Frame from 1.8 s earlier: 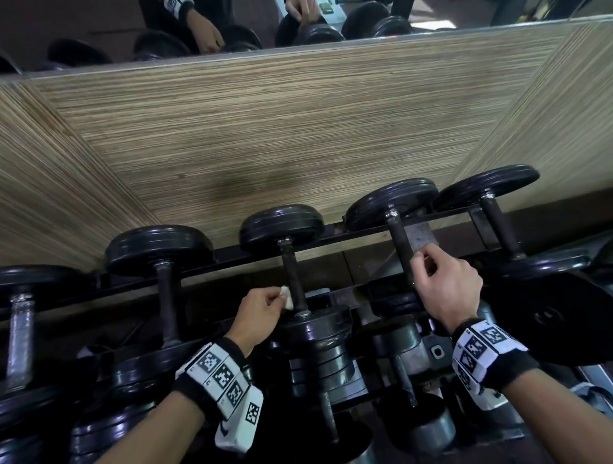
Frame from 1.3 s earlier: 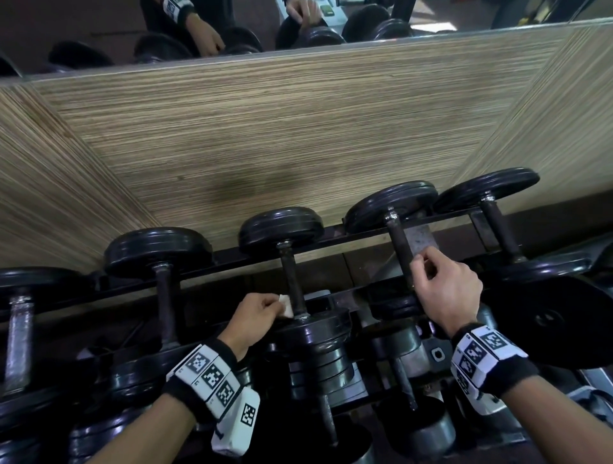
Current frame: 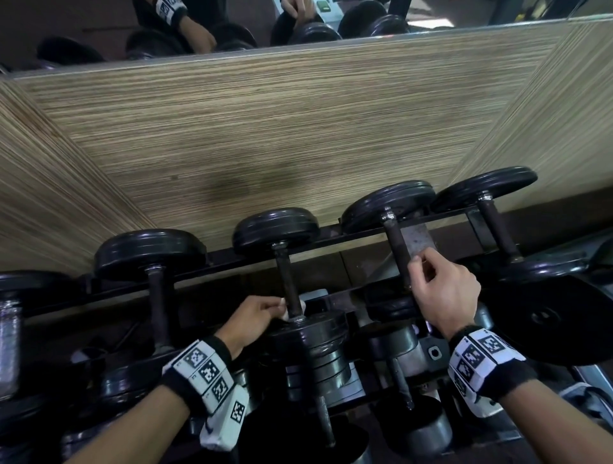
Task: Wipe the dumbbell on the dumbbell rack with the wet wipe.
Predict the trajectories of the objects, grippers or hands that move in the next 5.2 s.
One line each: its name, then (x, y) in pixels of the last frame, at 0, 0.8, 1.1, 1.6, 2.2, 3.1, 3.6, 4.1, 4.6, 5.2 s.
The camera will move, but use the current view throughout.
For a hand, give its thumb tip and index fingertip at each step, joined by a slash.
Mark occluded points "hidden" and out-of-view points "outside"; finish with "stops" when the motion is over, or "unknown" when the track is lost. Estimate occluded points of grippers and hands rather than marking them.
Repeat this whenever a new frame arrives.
white wet wipe: (289, 310) (282, 308) (283, 304) (282, 308) (216, 321) (162, 342) (145, 339) (176, 332) (169, 339) (132, 334)
left hand: (285, 310)/(297, 310) (283, 306)/(293, 310) (285, 302)/(294, 309) (281, 303)/(289, 312) (207, 327)/(198, 297) (17, 353)/outside (25, 353)/outside (23, 354)/outside (20, 356)/outside (134, 338)/(134, 333)
right hand: (419, 260)/(420, 274) (418, 260)/(418, 271) (418, 258)/(420, 273) (419, 258)/(419, 272) (223, 331)/(216, 304) (166, 335)/(172, 347) (141, 334)/(144, 336) (179, 325)/(182, 330) (159, 340)/(162, 350) (165, 327)/(155, 324)

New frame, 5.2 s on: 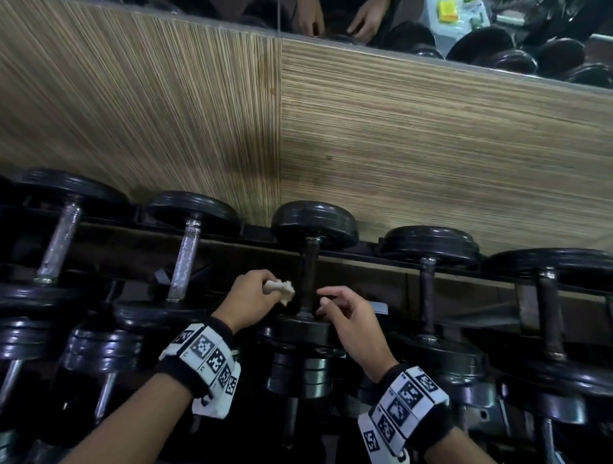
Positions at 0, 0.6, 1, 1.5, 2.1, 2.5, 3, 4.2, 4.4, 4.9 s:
white wet wipe: (281, 289) (290, 302) (293, 303) (316, 298) (320, 254) (324, 251) (327, 250) (303, 265) (284, 250) (299, 245)
left hand: (281, 293)/(283, 288) (290, 303)/(283, 316) (302, 305)/(294, 318) (318, 293)/(311, 287) (286, 279)/(292, 279) (288, 278)/(294, 277) (284, 280)/(292, 281) (294, 265)/(296, 268) (278, 249)/(280, 252) (301, 242)/(307, 253)
right hand: (324, 298)/(316, 292) (330, 302)/(317, 303) (332, 303)/(319, 306) (318, 301)/(313, 304) (321, 250)/(307, 255) (324, 248)/(320, 267) (335, 250)/(324, 259) (314, 265)/(307, 257) (333, 271)/(326, 265) (335, 273)/(322, 276)

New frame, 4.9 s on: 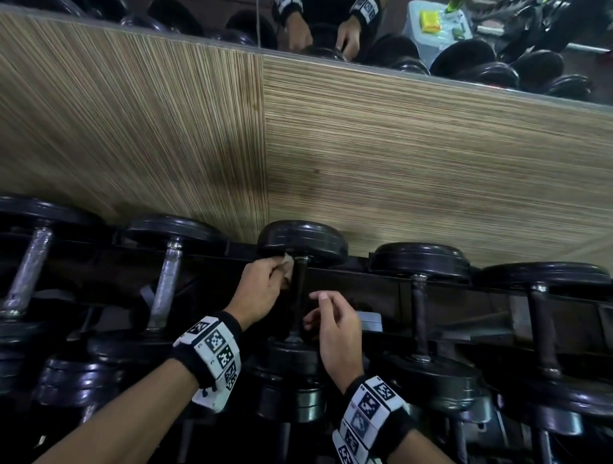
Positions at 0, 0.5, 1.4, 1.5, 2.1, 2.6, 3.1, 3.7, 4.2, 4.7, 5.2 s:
white wet wipe: (286, 266) (291, 265) (296, 263) (307, 270) (321, 283) (311, 284) (309, 282) (310, 305) (303, 308) (302, 319) (311, 297)
left hand: (288, 263)/(294, 274) (284, 262)/(292, 268) (294, 269)/(305, 267) (303, 278)/(312, 267) (169, 294)/(172, 284) (147, 293)/(147, 285) (144, 294)/(147, 285) (143, 293)/(146, 285) (142, 295)/(145, 287) (141, 296)/(147, 290) (141, 295)/(148, 292)
right hand: (324, 295)/(310, 298) (322, 298)/(308, 303) (321, 297)/(308, 299) (325, 293)/(320, 279) (324, 282)/(324, 279) (313, 285)/(310, 299) (306, 279)/(297, 292) (312, 302)/(306, 320) (308, 307)/(300, 322) (306, 322)/(302, 336) (315, 298)/(305, 301)

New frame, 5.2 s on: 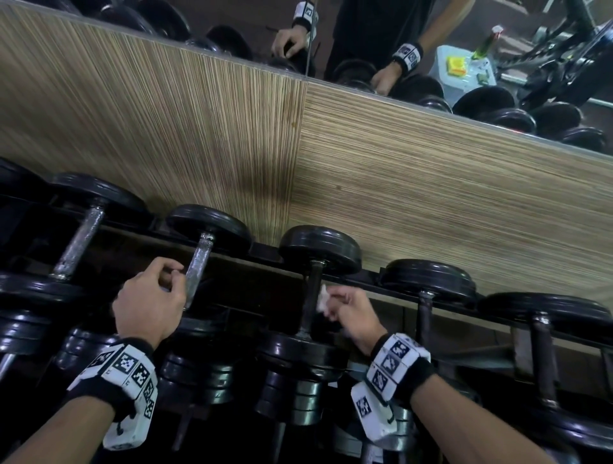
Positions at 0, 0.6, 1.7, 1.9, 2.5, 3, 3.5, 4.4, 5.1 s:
white wet wipe: (324, 299) (324, 292) (327, 278) (315, 275) (314, 272) (310, 267) (300, 321) (298, 312) (306, 302)
left hand: (177, 273)/(183, 272) (176, 272)/(182, 273) (176, 272)/(183, 279) (174, 272)/(182, 279) (174, 273)/(180, 281) (176, 273)/(181, 282) (252, 304)/(249, 280) (298, 313)/(288, 329) (303, 304)/(312, 306)
right hand: (327, 300)/(317, 302) (322, 290)/(313, 287) (329, 288)/(325, 282) (319, 285)/(310, 277) (318, 278)/(312, 278) (311, 266)/(305, 265) (303, 320)/(298, 321) (430, 341)/(426, 351) (435, 345)/(427, 354)

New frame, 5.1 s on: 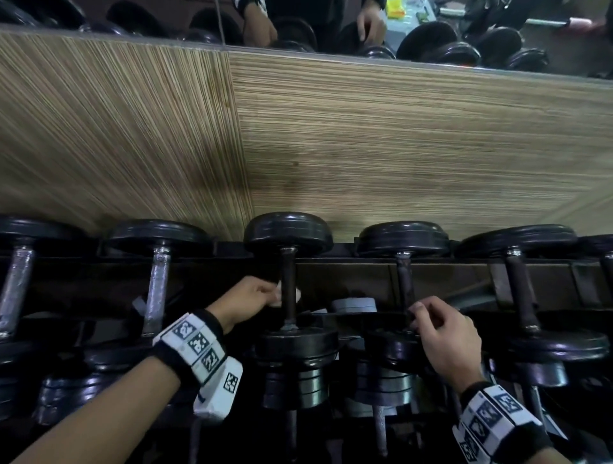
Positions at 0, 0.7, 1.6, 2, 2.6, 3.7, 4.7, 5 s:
white wet wipe: (284, 294) (277, 263) (284, 286) (276, 306) (273, 283) (280, 312) hidden hidden
left hand: (282, 296)/(292, 295) (279, 267)/(287, 267) (283, 291)/(295, 294) (280, 305)/(279, 320) (276, 282)/(278, 294) (274, 314)/(280, 324) unknown

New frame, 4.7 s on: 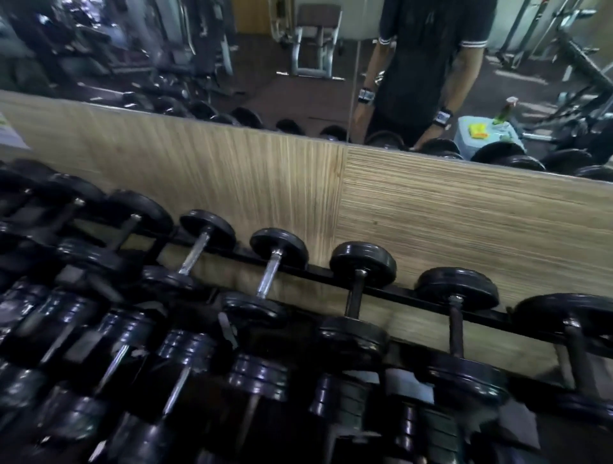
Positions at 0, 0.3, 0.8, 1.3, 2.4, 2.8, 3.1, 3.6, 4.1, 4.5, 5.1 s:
white wet wipe: hidden hidden hidden hidden (270, 298) (246, 288) (250, 293) (269, 298) (253, 285) (256, 292) hidden

